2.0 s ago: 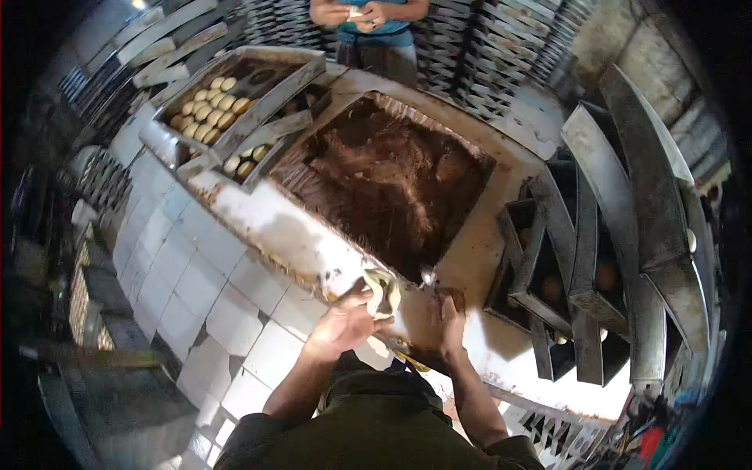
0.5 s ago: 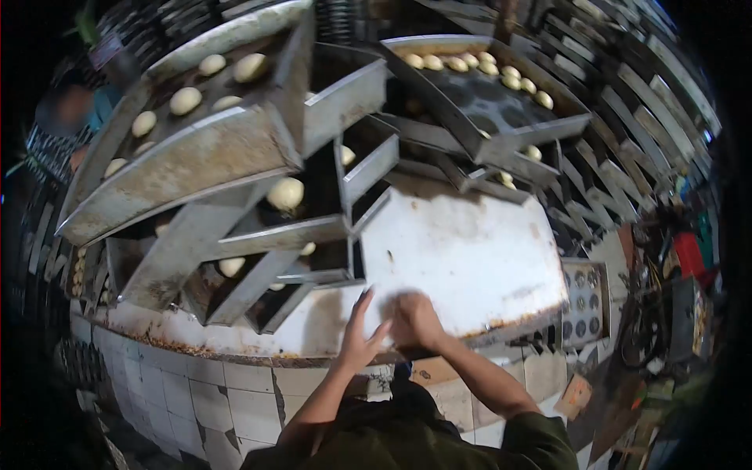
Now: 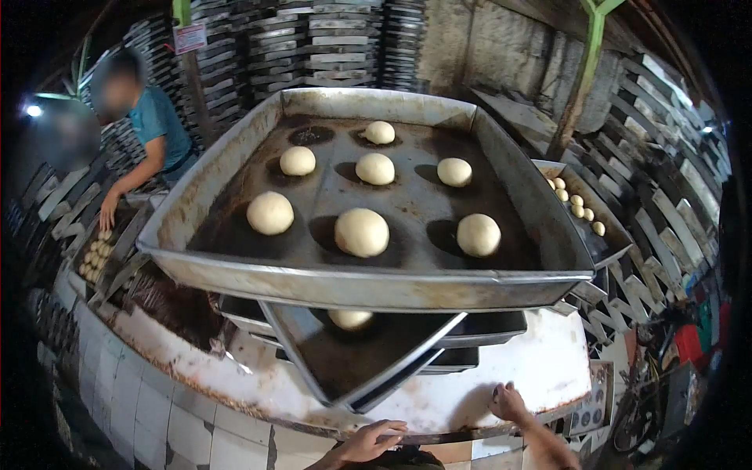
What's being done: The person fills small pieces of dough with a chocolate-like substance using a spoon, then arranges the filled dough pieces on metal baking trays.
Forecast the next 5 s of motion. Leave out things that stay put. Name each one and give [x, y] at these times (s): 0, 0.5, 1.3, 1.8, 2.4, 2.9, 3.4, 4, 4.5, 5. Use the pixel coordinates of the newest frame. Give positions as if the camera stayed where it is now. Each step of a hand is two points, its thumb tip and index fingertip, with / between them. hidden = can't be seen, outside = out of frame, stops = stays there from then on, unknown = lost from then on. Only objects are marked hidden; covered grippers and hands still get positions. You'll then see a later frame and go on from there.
metal spoon: [236, 363] [236, 363] hidden hidden [226, 349] [164, 315] [170, 340] [190, 337] [221, 353] [226, 369]
pale dough piece: hidden hidden [598, 220] [468, 464] outside [112, 350] [92, 296] [126, 331] [119, 347] [182, 411]
left hand: [399, 440]/[405, 427] [377, 441]/[388, 432] [489, 416]/[485, 410] [420, 446]/[431, 432] [231, 457]/[224, 442] [153, 370]/[160, 359] [125, 319]/[137, 315] [160, 345]/[163, 329] [155, 358]/[165, 349] [236, 417]/[242, 394]
right hand: [488, 408]/[490, 400] [444, 94]/[451, 90] [598, 223]/[597, 222] [456, 457]/[460, 448] [230, 368]/[236, 357] [165, 321]/[169, 319] [173, 348]/[167, 344] [200, 341]/[197, 336] [225, 365]/[229, 366] [238, 426]/[237, 419]

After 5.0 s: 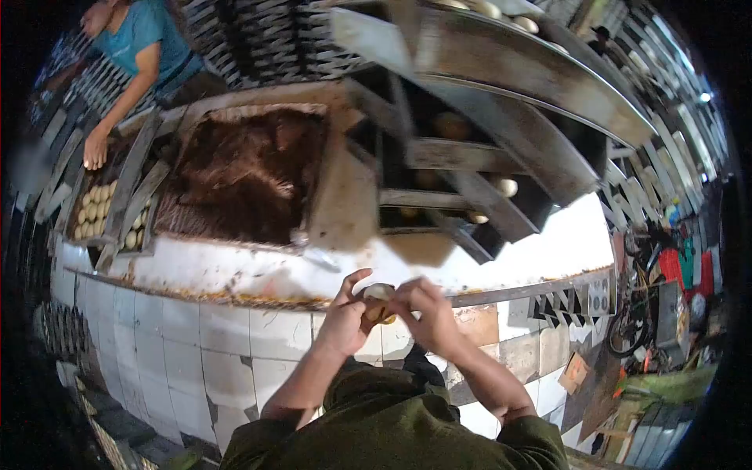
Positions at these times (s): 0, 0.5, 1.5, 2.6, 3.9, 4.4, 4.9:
square metal baking tray: hidden hidden hidden hidden [679, 304] [687, 226] [620, 21]
pale dough piece: [378, 300] [590, 265] hidden outside outside outside hidden
left hand: [378, 301]/[373, 270] [578, 268]/[575, 263] [526, 288]/[522, 272] [537, 294]/[539, 287] [594, 323]/[588, 321] [658, 292]/[664, 265] unknown
right hand: [392, 308]/[392, 298] [584, 278]/[588, 271] [554, 243]/[556, 240] unknown

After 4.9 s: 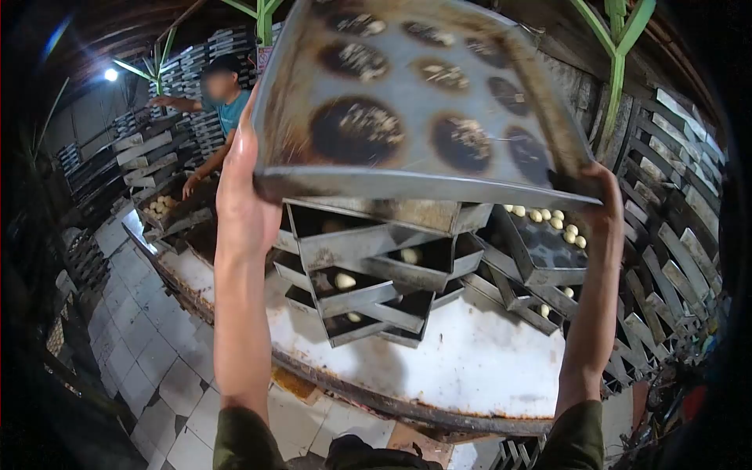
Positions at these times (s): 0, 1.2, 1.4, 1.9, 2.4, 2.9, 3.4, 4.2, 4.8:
metal spoon: [247, 297] [247, 297] [247, 297] [247, 297] [244, 290] [225, 264] [236, 278] [254, 296] [254, 296]
square metal baking tray: [417, 106] [362, 146] stops
pale dough piece: hidden [564, 243] [537, 276] [382, 397] [268, 374] [245, 319] [223, 289] [260, 354] [452, 378]
left hand: [222, 123]/[278, 91] [407, 379]/[410, 366] [401, 399]/[402, 387] [342, 401]/[370, 396] [233, 361]/[237, 352] [207, 286]/[214, 280] [185, 246]/[194, 246] [224, 323]/[234, 319] [445, 375]/[448, 361]
right hand: [588, 168]/[571, 153] [571, 239]/[567, 237] [568, 241]/[564, 237] [386, 398]/[385, 379] [244, 301]/[253, 300] [223, 262]/[228, 267] [234, 280]/[233, 277] [226, 324]/[229, 317] [458, 389]/[460, 383]

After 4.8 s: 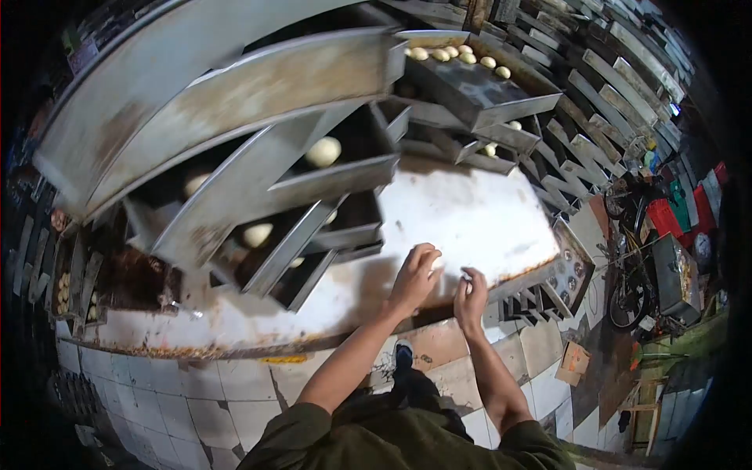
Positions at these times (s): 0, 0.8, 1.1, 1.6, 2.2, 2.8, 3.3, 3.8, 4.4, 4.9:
metal spoon: [188, 311] [188, 311] [188, 311] [188, 311] [188, 311] [188, 311] [188, 311] [137, 302] [185, 295] [179, 304]
pale dough piece: [434, 263] [440, 273] outside [142, 138] hidden hidden hidden hidden hidden hidden
pale dough piece: hidden hidden hidden hidden [500, 47] [287, 412] [181, 359] [130, 339] [115, 319] [189, 382]
left hand: [436, 274]/[432, 257] [300, 336]/[305, 326] [314, 346]/[322, 331] [358, 328]/[372, 318] [421, 275]/[414, 273] [294, 411]/[278, 396] [186, 360]/[180, 351] [125, 344]/[129, 332] [110, 328]/[115, 312] [192, 384]/[184, 353]
right hand: [456, 279]/[455, 272] [418, 278]/[407, 263] unknown

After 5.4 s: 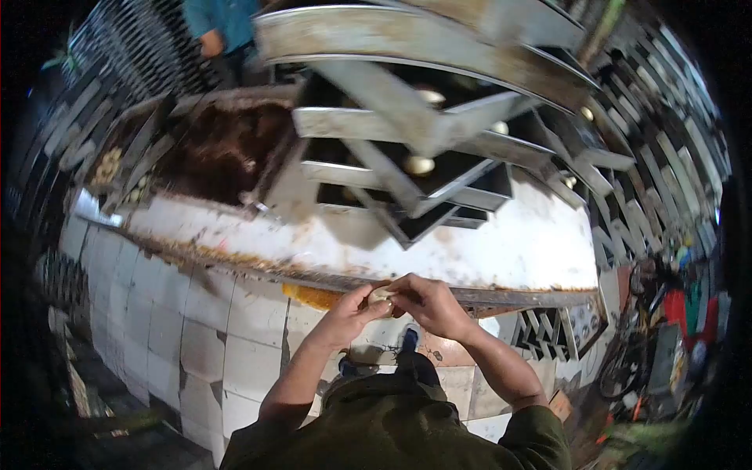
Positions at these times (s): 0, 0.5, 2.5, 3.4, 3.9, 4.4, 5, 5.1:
metal spoon: [266, 211] hidden hidden [266, 209] [219, 181] [208, 203] [269, 207] [270, 218]
pale dough piece: [381, 296] [527, 240] hidden hidden hidden hidden hidden hidden
pale dough piece: hidden hidden [585, 116] [299, 299] [251, 236] [205, 221] [240, 244] [261, 265]
left hand: [384, 300]/[388, 282] [519, 263]/[522, 237] [425, 280]/[405, 277] [286, 315]/[287, 297] [226, 237]/[224, 221] [171, 212]/[180, 204] [208, 230]/[213, 214] [228, 249]/[234, 228]
right hand: [396, 304]/[397, 290] [528, 245]/[525, 239] [591, 108]/[593, 109] [272, 231]/[276, 226] [215, 183]/[213, 182] [187, 193]/[185, 190] [258, 212]/[256, 213] [237, 224]/[242, 238]

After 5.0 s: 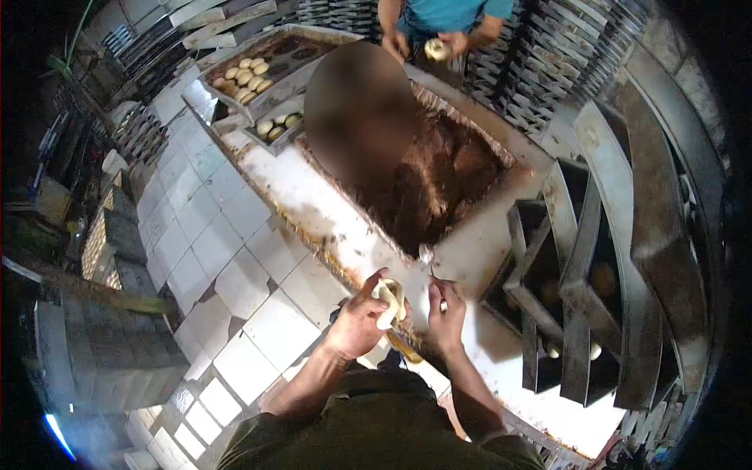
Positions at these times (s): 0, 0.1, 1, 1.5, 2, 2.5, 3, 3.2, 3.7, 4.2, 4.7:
metal spoon: [430, 263] [425, 275] [425, 275] [425, 275] [425, 275] hidden hidden hidden hidden [429, 264] [374, 193]
square metal baking tray: [676, 170] [676, 170] [676, 170] [676, 170] [679, 239] [679, 238] [691, 199] stops
pale dough piece: [389, 302] [398, 333] [558, 404] [607, 424] [657, 438] hidden hidden hidden hidden hidden hidden
pale dough piece: hidden hidden hidden hidden hidden hidden [686, 280] [682, 273] [585, 442] [412, 427] [377, 289]
left hand: [384, 308]/[388, 271] [396, 341]/[408, 308] [576, 426]/[582, 416] [581, 453]/[588, 437] [639, 417]/[641, 394] [641, 415]/[640, 395] [563, 467]/[555, 450] outside/[538, 468] outside/[566, 451] [406, 446]/[410, 417] [374, 314]/[373, 280]
right hand: [433, 289]/[428, 285] [417, 310]/[409, 321] [549, 447]/[557, 440] [575, 424]/[579, 421] unknown

